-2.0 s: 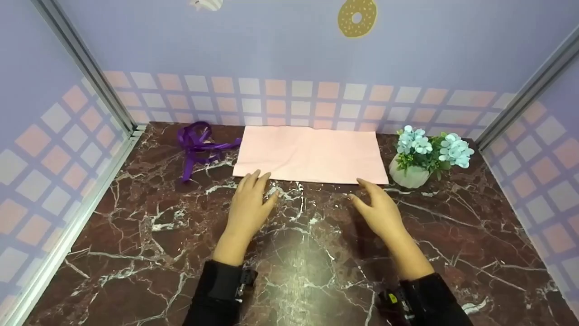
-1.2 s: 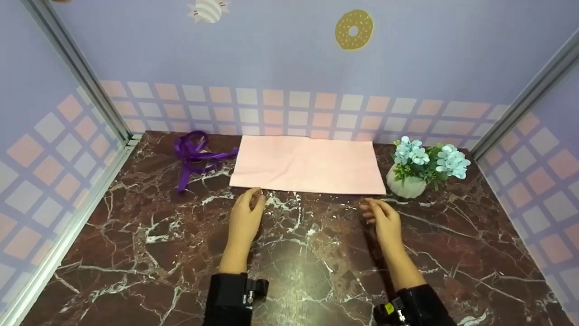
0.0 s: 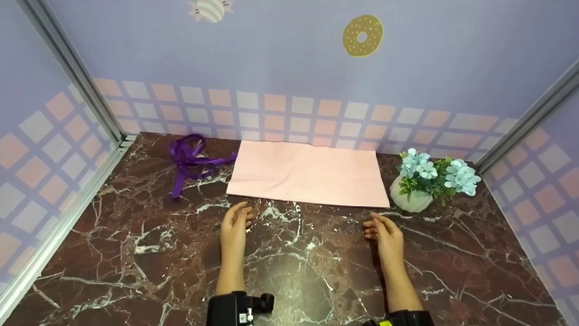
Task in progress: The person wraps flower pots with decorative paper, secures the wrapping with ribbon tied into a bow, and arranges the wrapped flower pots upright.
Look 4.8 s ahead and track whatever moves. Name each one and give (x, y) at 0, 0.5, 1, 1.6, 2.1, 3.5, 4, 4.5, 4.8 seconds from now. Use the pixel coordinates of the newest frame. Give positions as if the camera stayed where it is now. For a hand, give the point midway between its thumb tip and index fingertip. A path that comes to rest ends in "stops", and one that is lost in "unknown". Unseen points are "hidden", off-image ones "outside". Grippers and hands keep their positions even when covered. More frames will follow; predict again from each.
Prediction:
left hand: (242, 203) (237, 198) (226, 187) (225, 186) (225, 186) (224, 187) (222, 187) (220, 187) (217, 189)
right hand: (371, 212) (377, 207) (384, 198) stops

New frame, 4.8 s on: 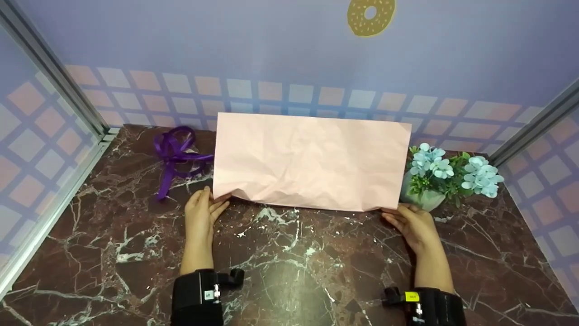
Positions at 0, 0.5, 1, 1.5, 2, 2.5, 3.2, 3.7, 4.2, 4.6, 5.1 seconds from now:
pink and light blue wrapping paper: (310, 162) (311, 160) (312, 160) (312, 161) (314, 165) (313, 163) (309, 182) (314, 203) (311, 210) (303, 212) (305, 213)
left hand: (207, 189) (211, 190) (215, 190) (217, 191) (218, 191) (215, 187) (208, 182) (220, 192) (214, 202) (207, 201) (225, 210)
right hand: (391, 200) (393, 200) (393, 200) (392, 202) (392, 204) (391, 203) (393, 202) (394, 202) (393, 205) (390, 208) (374, 227)

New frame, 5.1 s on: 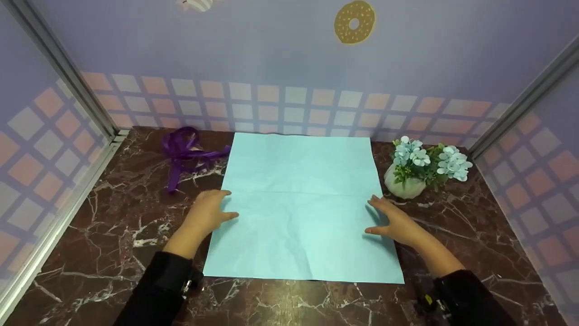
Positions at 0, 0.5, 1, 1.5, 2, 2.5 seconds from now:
left hand: (229, 200) (241, 222) unknown
right hand: (364, 212) (361, 224) (356, 224) (358, 221) (391, 202) (411, 187)

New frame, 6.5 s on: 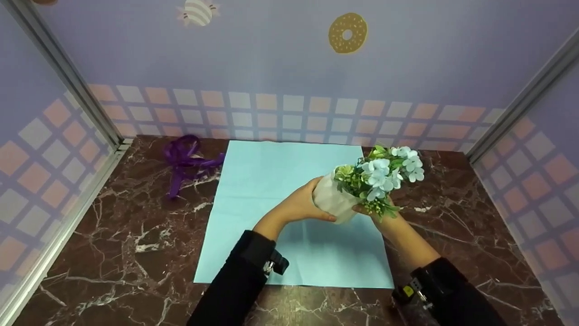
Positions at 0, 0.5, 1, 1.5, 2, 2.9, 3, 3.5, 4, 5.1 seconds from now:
white pot with blue flowers: (357, 187) (347, 184) (345, 176) (353, 181) stops
left hand: (329, 194) (323, 191) (320, 181) (325, 180) (326, 177) (328, 178) (328, 178) (321, 176) (289, 178) (212, 202)

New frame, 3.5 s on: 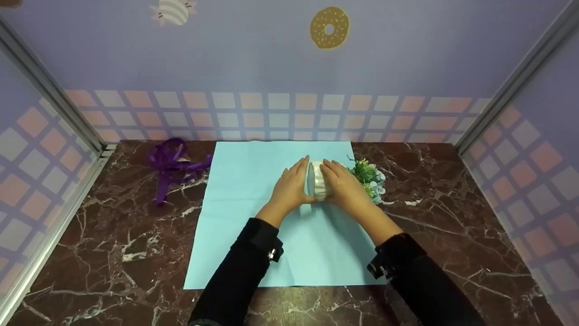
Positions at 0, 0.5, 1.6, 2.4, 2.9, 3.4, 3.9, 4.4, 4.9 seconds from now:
left hand: (310, 175) (277, 178) (200, 206) (204, 207) (203, 208) (206, 196) (218, 182) (224, 172) (243, 164)
right hand: (319, 179) (321, 177) (315, 174) (316, 175) (316, 175) (315, 175) (316, 175) (316, 175) (310, 167)

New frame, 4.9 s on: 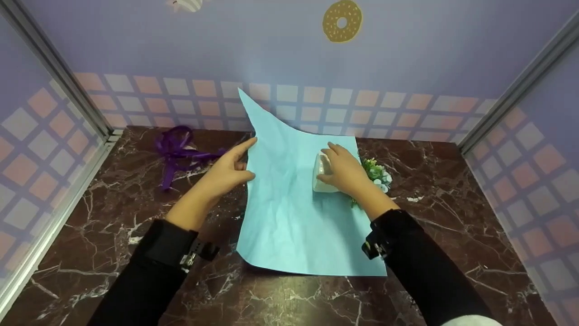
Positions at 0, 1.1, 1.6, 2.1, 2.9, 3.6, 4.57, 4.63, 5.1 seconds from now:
pink and light blue wrapping paper: (299, 199) (297, 203) (294, 205) (299, 208) (307, 204) (314, 196) (325, 192) stops
left hand: (252, 152) (254, 157) (259, 159) (265, 160) (277, 201) (297, 233) (328, 248) stops
right hand: (316, 160) (267, 174) (268, 158) (273, 130) (303, 131) (321, 130) (341, 142) stops

